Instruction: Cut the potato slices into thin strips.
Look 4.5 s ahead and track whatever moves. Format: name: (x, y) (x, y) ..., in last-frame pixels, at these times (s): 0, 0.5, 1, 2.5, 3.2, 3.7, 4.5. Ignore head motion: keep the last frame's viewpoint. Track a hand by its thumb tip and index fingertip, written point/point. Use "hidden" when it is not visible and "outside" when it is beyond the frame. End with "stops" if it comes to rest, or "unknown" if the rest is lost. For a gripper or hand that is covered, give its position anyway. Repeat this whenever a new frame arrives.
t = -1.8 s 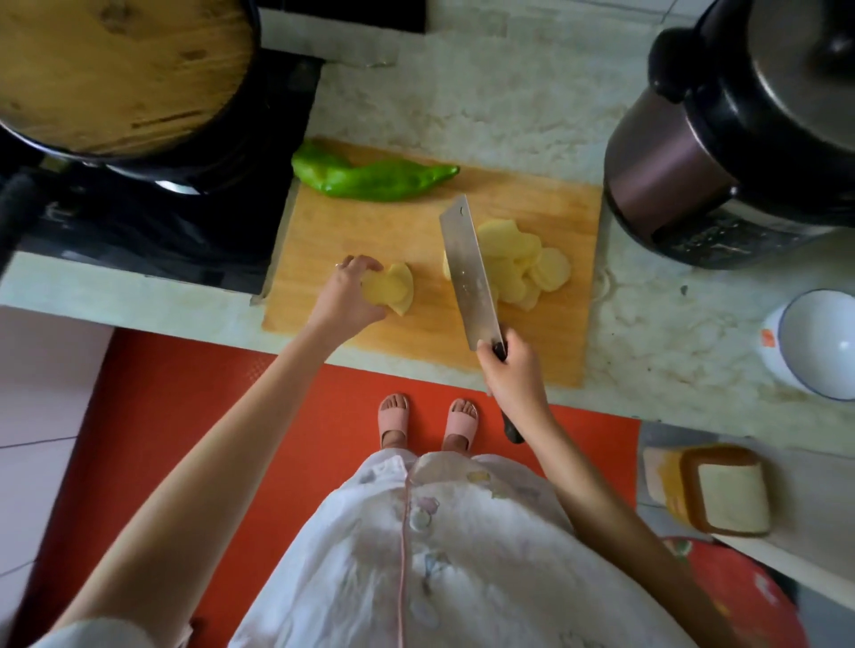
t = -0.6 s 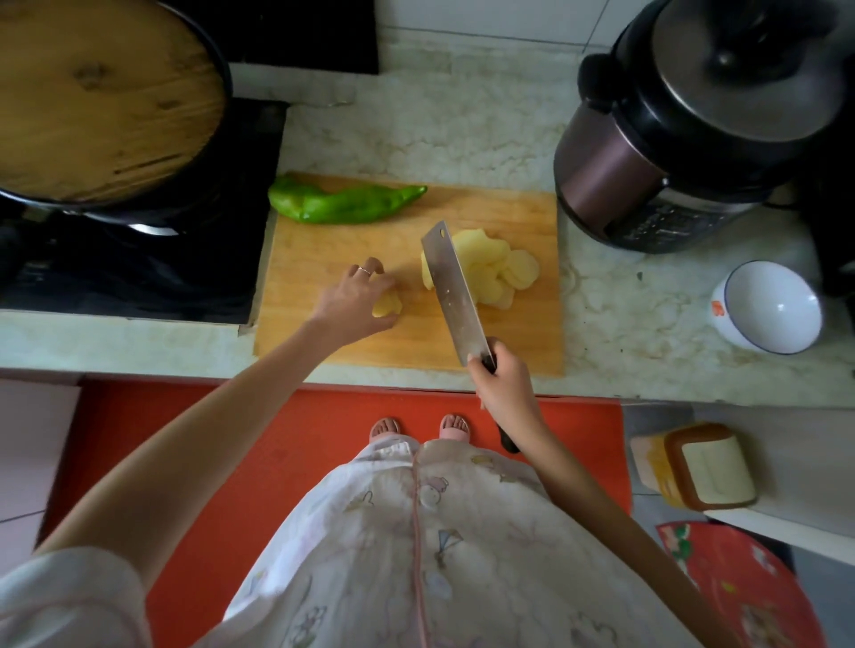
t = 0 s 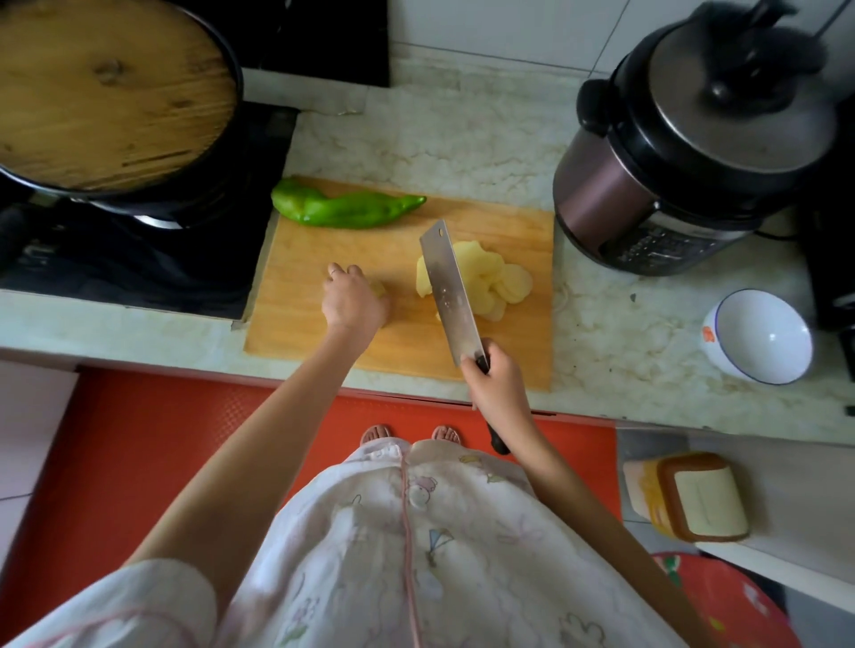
steel cleaver with black handle: (454, 306) (456, 300) (455, 297) (423, 309) (409, 316) (400, 308) (401, 312)
small stack of potato slices: (377, 298) (373, 300) (375, 293) (381, 312) stops
left hand: (386, 290)/(348, 270) (388, 322)/(353, 291) (389, 307)/(357, 279) (384, 328)/(381, 290) (377, 331)/(377, 290) (381, 337)/(371, 299) (383, 333)/(356, 307)
right hand: (467, 357)/(468, 370) (467, 352)/(473, 367) (467, 350)/(469, 363) (436, 353)/(439, 361) (418, 361)/(425, 372) (418, 355)/(425, 362) (424, 355)/(434, 362)

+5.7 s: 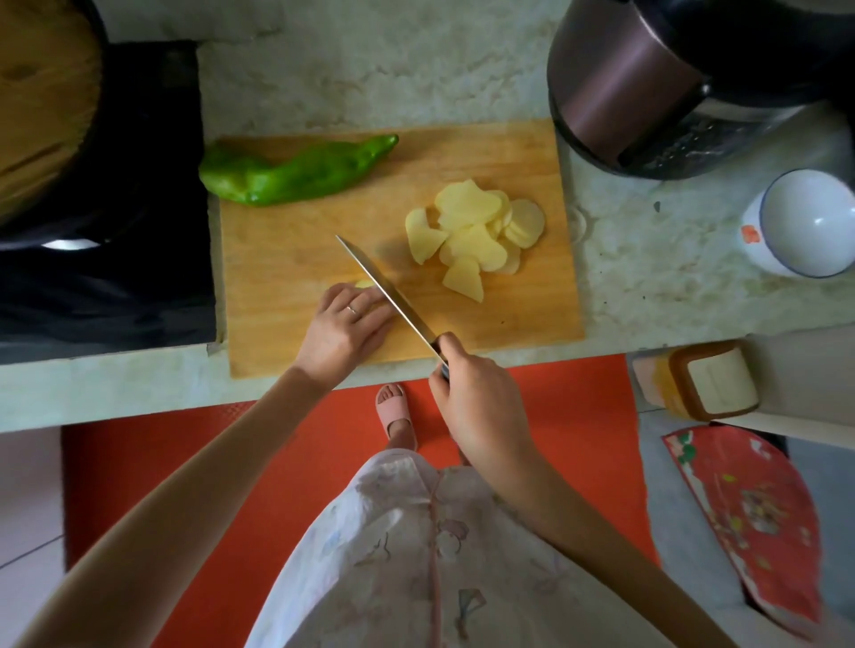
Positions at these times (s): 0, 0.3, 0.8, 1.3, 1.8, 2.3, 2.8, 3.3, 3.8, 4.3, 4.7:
steel cleaver with black handle: (398, 303) (399, 302) (392, 302) (378, 298) (377, 297) (374, 298) (377, 293) (385, 291) (437, 307) (461, 326) (514, 319)
small stack of potato slices: (366, 291) (368, 291) (368, 292) (372, 303) hidden hidden hidden (373, 308) stops
small bunch of thin potato strips: hidden hidden hidden hidden hidden hidden hidden (407, 282) (432, 271) (432, 264) (401, 266)
left hand: (389, 312)/(395, 303) (390, 312)/(397, 301) (389, 312)/(390, 304) (390, 311)/(388, 308) (389, 309)/(385, 307) (386, 312)/(385, 304) (389, 309)/(386, 305) (309, 280)/(311, 268) (445, 301)/(464, 243) (424, 264)/(437, 263) (389, 258)/(418, 256)
right hand: (437, 360)/(438, 344) (435, 356)/(433, 335) (434, 364)/(433, 346) (422, 356)/(421, 329) (421, 355)/(420, 320) (420, 362)/(415, 337) (419, 348)/(417, 317) (453, 364)/(454, 331) (524, 320)/(496, 287) (553, 334)/(525, 306) (590, 361)/(580, 332)

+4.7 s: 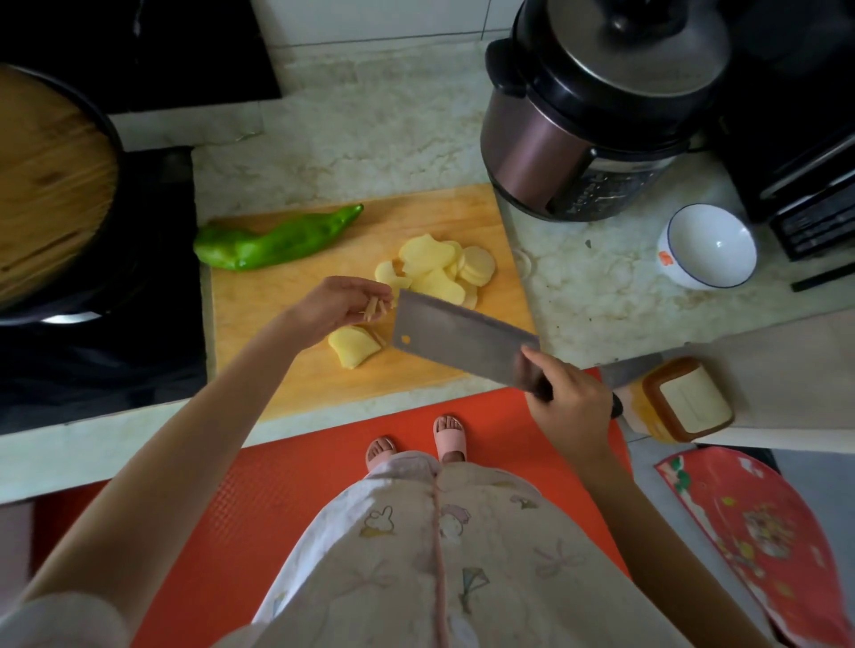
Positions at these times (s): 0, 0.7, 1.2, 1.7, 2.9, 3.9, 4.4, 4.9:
steel cleaver with black handle: (474, 343) (441, 324) (352, 337) (359, 342) (361, 341) (359, 342) (360, 340) (366, 338)
small bunch of thin potato strips: (373, 309) (388, 327) stops
left hand: (362, 303)/(387, 298) (355, 339)/(352, 327) (361, 354)/(363, 344) (361, 351)/(361, 351) (359, 352)/(362, 347) (358, 346)/(358, 350) (360, 345)/(358, 348) (360, 349)/(362, 344)
right hand: (543, 372)/(531, 348) (466, 360)/(464, 341) (401, 390)/(395, 364) (402, 393)/(397, 368) (408, 390)/(400, 368) (414, 413)/(406, 399) (412, 389)/(401, 368) (410, 389)/(404, 366)

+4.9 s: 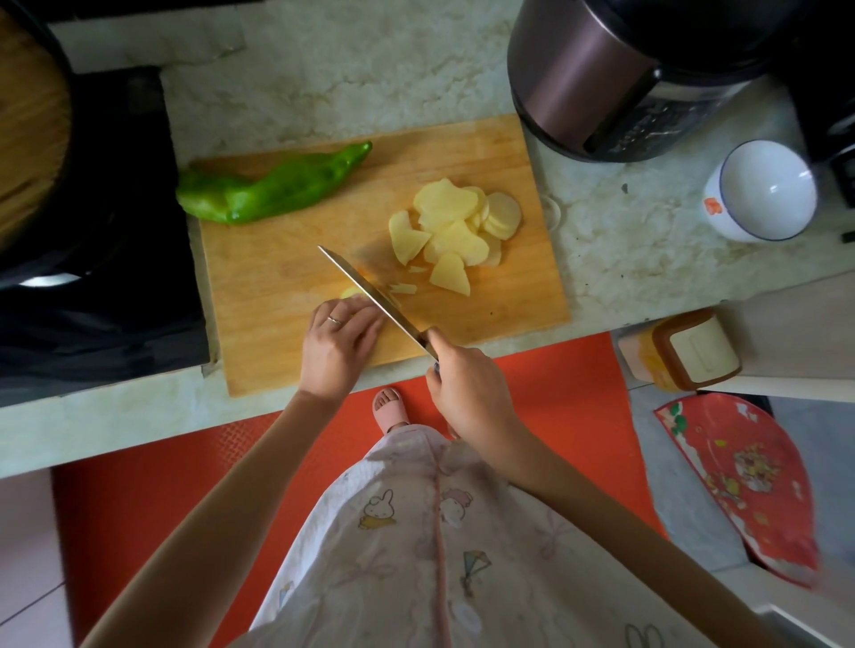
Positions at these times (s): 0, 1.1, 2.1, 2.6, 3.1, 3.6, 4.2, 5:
steel cleaver with black handle: (382, 302) (367, 304) (375, 298) (376, 280) (370, 299) (367, 301) (366, 299) (367, 290)
right hand: (432, 357)/(424, 332) (425, 351)/(412, 330) (418, 351)/(413, 322) (422, 345)/(412, 314) (417, 356)/(407, 330) (413, 356)/(405, 319) (409, 353)/(403, 321) (405, 342)/(405, 325)

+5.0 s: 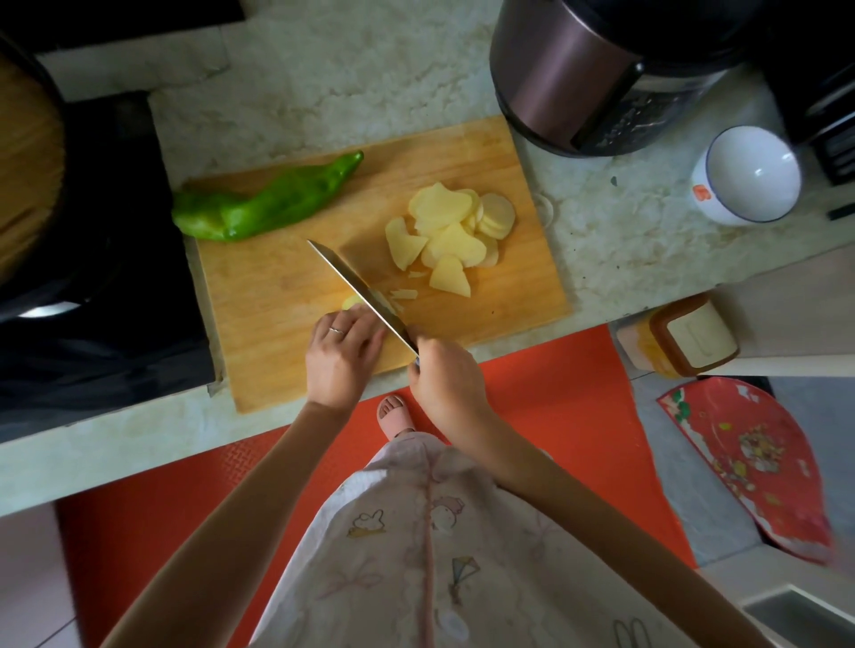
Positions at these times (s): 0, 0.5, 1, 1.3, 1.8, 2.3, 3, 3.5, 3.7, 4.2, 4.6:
steel cleaver with black handle: (369, 298) (416, 298) (471, 288) (475, 298) (454, 306) (447, 314) (469, 320) (472, 302) (427, 295) (360, 301) (364, 308)
small stack of potato slices: (357, 306) (381, 350) (381, 350) (381, 350) (381, 350) (381, 350) (381, 350) (381, 350) (397, 343) (369, 328) (373, 333)
small bunch of thin potato strips: hidden (406, 268) (439, 252) (444, 251) (392, 243) (406, 242) (393, 272) stops
left hand: (372, 318)/(369, 315) (272, 309)/(278, 289) (446, 285)/(442, 234) (438, 267)/(457, 229) (383, 249)/(397, 245) (421, 261)/(423, 238) (391, 261)/(404, 236) (351, 293)/(351, 280) (380, 342)/(371, 314) (374, 322)/(370, 315) (372, 324)/(371, 317)
right hand: (411, 346)/(408, 330) (513, 304)/(479, 273) (541, 279)/(513, 256) (575, 268)/(526, 255) (543, 270)/(498, 260) (534, 284)/(488, 271) (547, 292)/(517, 282) (548, 333)/(526, 304) (474, 345)/(465, 312) (417, 364)/(409, 332) (415, 367)/(406, 336)

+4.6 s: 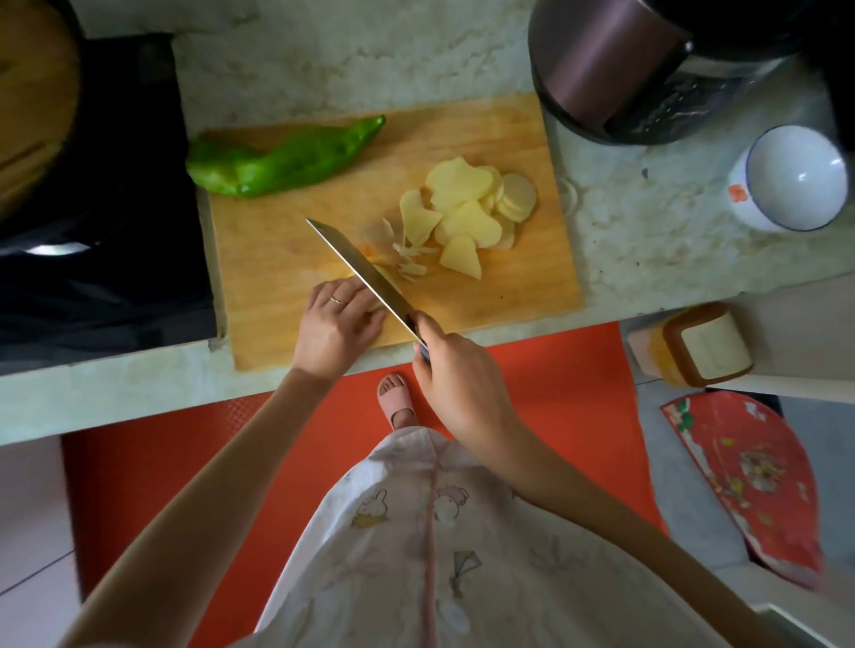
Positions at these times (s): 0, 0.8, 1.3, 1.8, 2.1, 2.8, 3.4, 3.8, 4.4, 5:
small stack of potato slices: (373, 299) (330, 312) (303, 321) (315, 314) (319, 318) (330, 308) (337, 319) hidden hidden (343, 307)
right hand: (415, 343)/(409, 312) (403, 339)/(403, 300) (410, 341)/(408, 307) (411, 341)/(406, 297) (416, 352)/(408, 308) (412, 343)/(411, 304) (410, 346)/(404, 308) (409, 342)/(405, 303) (408, 346)/(406, 303) (405, 328)/(402, 304)

